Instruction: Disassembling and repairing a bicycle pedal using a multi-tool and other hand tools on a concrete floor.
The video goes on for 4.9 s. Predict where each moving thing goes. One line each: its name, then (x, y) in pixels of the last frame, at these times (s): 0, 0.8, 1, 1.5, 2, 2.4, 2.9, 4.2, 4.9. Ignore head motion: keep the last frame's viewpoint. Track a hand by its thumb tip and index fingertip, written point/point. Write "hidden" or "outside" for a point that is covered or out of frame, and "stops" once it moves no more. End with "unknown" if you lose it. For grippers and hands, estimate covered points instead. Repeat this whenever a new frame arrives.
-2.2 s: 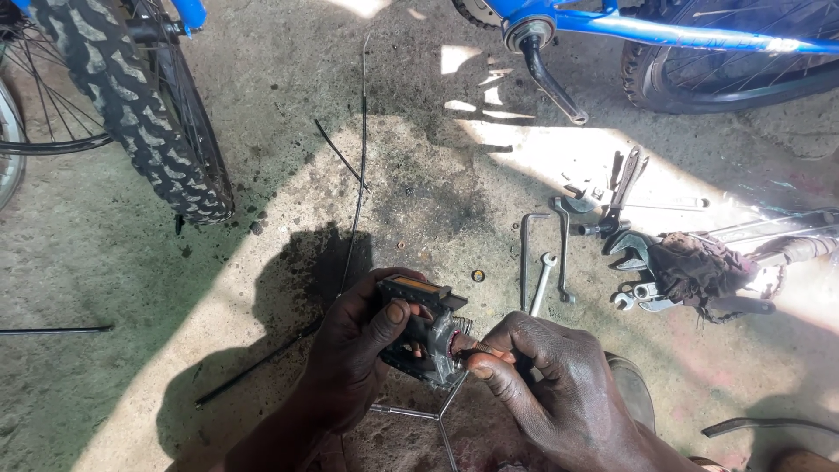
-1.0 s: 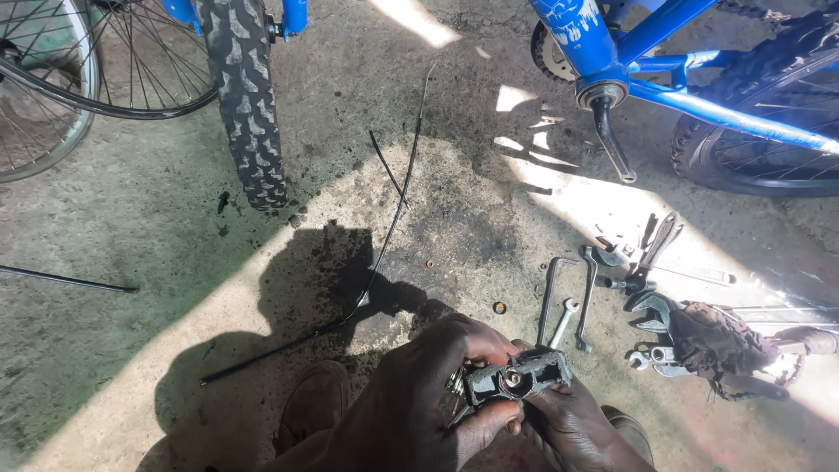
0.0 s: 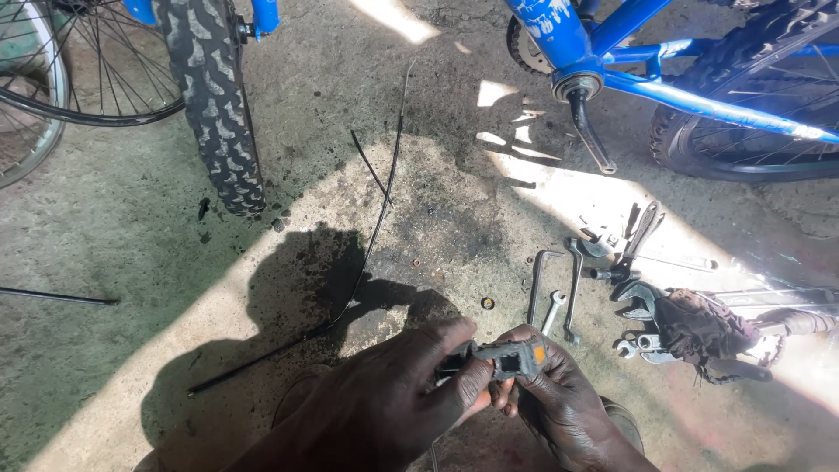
black bicycle pedal with orange reflector: (501, 359) (494, 350) (492, 349) (485, 345) (495, 372) (492, 371) (491, 372) (455, 341) (440, 332)
left hand: (475, 393)/(466, 338) (463, 396)/(460, 366) (465, 391)/(461, 365) (456, 388)/(457, 351) (483, 415)/(461, 381) (484, 413)/(469, 362) (485, 413)/(467, 361) (452, 376)/(427, 349) (417, 338)/(409, 313)
right hand: (516, 366)/(500, 347) (512, 361)/(498, 351) (512, 362)/(497, 354) (511, 363)/(493, 352) (511, 377)/(497, 351) (507, 376)/(491, 344) (508, 381)/(492, 347) (494, 364)/(483, 358) (508, 343)/(488, 375)

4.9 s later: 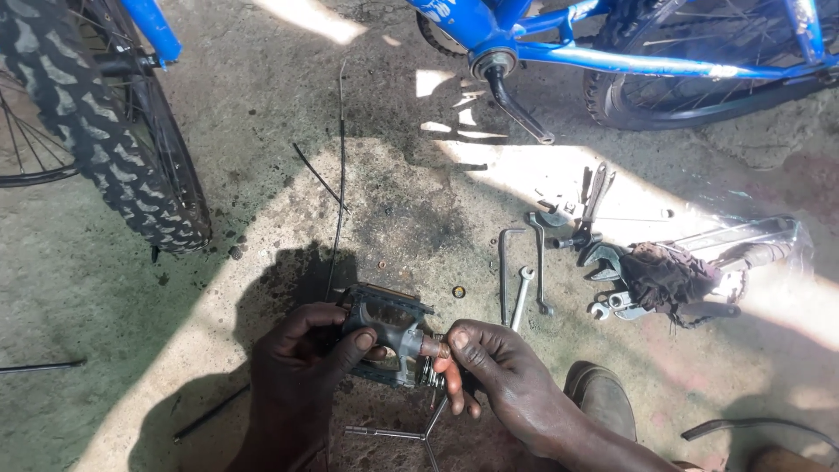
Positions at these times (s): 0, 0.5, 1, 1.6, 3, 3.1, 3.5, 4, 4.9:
black bicycle pedal with orange reflector: (387, 337) (385, 332) (386, 332) (385, 331) (394, 338) (393, 337) (391, 336) (400, 336) (407, 340)
left hand: (365, 347)/(352, 324) (359, 340)/(346, 317) (362, 339)/(349, 316) (362, 341)/(347, 317) (368, 343)/(357, 320) (369, 343)/(355, 321) (366, 342)/(353, 319) (373, 350)/(357, 323) (382, 360)/(374, 337)
right hand: (456, 335)/(442, 371) (446, 342)/(440, 370) (440, 361)/(451, 373) (438, 367)/(456, 359) (454, 346)/(443, 385) (448, 353)/(462, 387) (439, 378)/(452, 358) (454, 349)/(452, 377) (461, 364)/(459, 378)

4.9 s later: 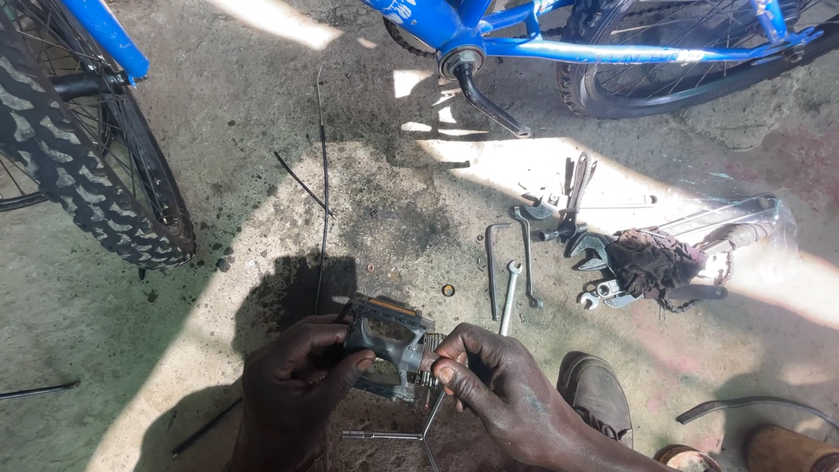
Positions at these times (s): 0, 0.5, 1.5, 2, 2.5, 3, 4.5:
black bicycle pedal with orange reflector: (388, 346) (385, 342) (387, 347) (362, 344) (367, 342) (367, 343) (373, 347)
left hand: (365, 368)/(355, 345) (364, 362)/(355, 333) (367, 355)/(343, 342) (340, 341)/(326, 334) (346, 338)/(334, 329) (350, 335)/(336, 326) (353, 343)/(336, 333)
right hand: (443, 367)/(442, 380) (433, 372)/(441, 383) (431, 384)/(443, 384) (433, 358)/(413, 406) (417, 359)/(413, 402) (408, 385)/(433, 395) (402, 408)/(427, 388)

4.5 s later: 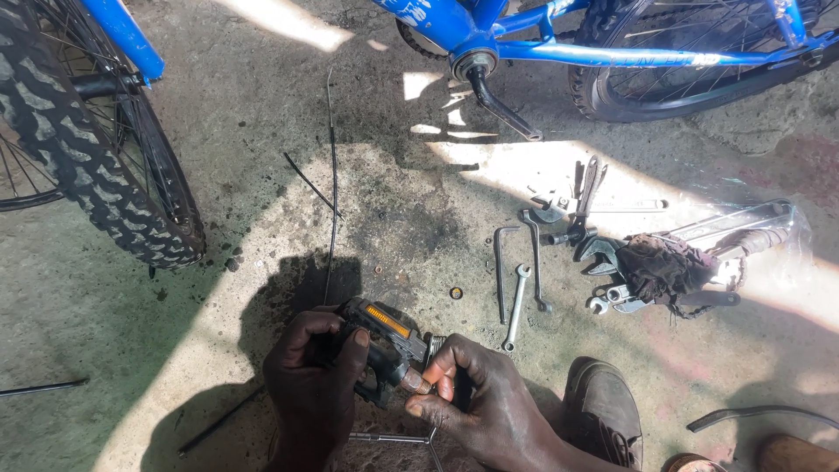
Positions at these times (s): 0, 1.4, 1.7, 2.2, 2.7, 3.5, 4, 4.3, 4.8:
black bicycle pedal with orange reflector: (381, 349) (381, 347) (393, 361) (357, 364) (360, 380) (375, 400) (381, 410) stops
folding multi-tool: (434, 347) (434, 347) (430, 359) (428, 367) (414, 361) (387, 375) (370, 381) (365, 386) (363, 384)
left hand: (361, 345)/(344, 334) (363, 346)/(342, 336) (385, 373)/(359, 351) (355, 379)/(330, 343) (374, 404)/(362, 371) (385, 425)/(379, 386) (393, 438)/(389, 401) stops
right hand: (410, 410)/(435, 390) (422, 387)/(435, 399) (442, 373)/(435, 347) (467, 327)/(427, 321) (441, 366)/(426, 346) (441, 367)/(425, 355) (410, 391)/(416, 380) (399, 402)/(409, 387) (392, 403)/(406, 383)

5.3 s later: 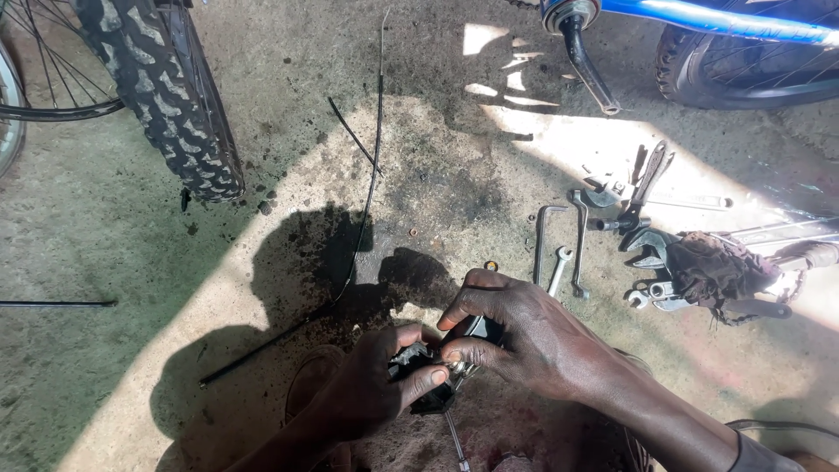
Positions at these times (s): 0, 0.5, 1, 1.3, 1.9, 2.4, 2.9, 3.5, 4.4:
black bicycle pedal with orange reflector: (422, 376) (427, 370) (434, 367) (436, 365) (436, 366) (436, 370) (436, 372) (433, 377) (425, 357)
folding multi-tool: (469, 344) (460, 304) (472, 311) (466, 319) (465, 322) (466, 321) (465, 321) (460, 326) (434, 307)
left hand: (441, 380)/(441, 369) (434, 354)/(429, 358) (421, 352)/(441, 354) (419, 349)/(440, 353) (426, 368)/(440, 351) (426, 371)/(444, 362) (428, 373)/(439, 364) (439, 365)/(427, 363) (425, 335)/(425, 338)
right hand: (446, 355)/(451, 337) (478, 295)/(458, 244) (476, 295)/(461, 278) (464, 307)/(459, 285) (455, 306)/(458, 286) (457, 305)/(457, 284) (456, 301)/(460, 285) (458, 286)/(457, 301) (479, 398)/(439, 279)

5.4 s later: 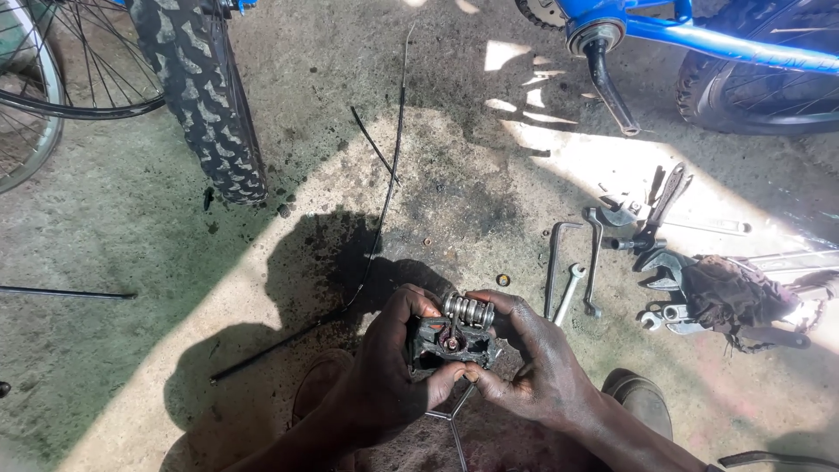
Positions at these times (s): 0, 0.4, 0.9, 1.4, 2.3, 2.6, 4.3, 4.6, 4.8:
black bicycle pedal with orange reflector: (452, 344) (448, 361) (443, 358) (441, 355) (442, 288) (454, 298) (459, 388) stops
folding multi-tool: (468, 311) (466, 326) (459, 321) (455, 316) (408, 230) (418, 242) (468, 330) stops
left hand: (453, 372)/(435, 330) (469, 410)/(472, 295) (456, 402)/(469, 307) (460, 392)/(459, 308) (446, 291)/(446, 233) (470, 314)/(452, 237) (496, 436)/(468, 305) (496, 429)/(461, 305) (499, 425)/(456, 298)
right hand: (469, 377)/(474, 298) (471, 394)/(472, 310) (472, 411)/(484, 311) (473, 407)/(490, 302) (490, 321)/(465, 361) (502, 344)/(485, 351) unknown

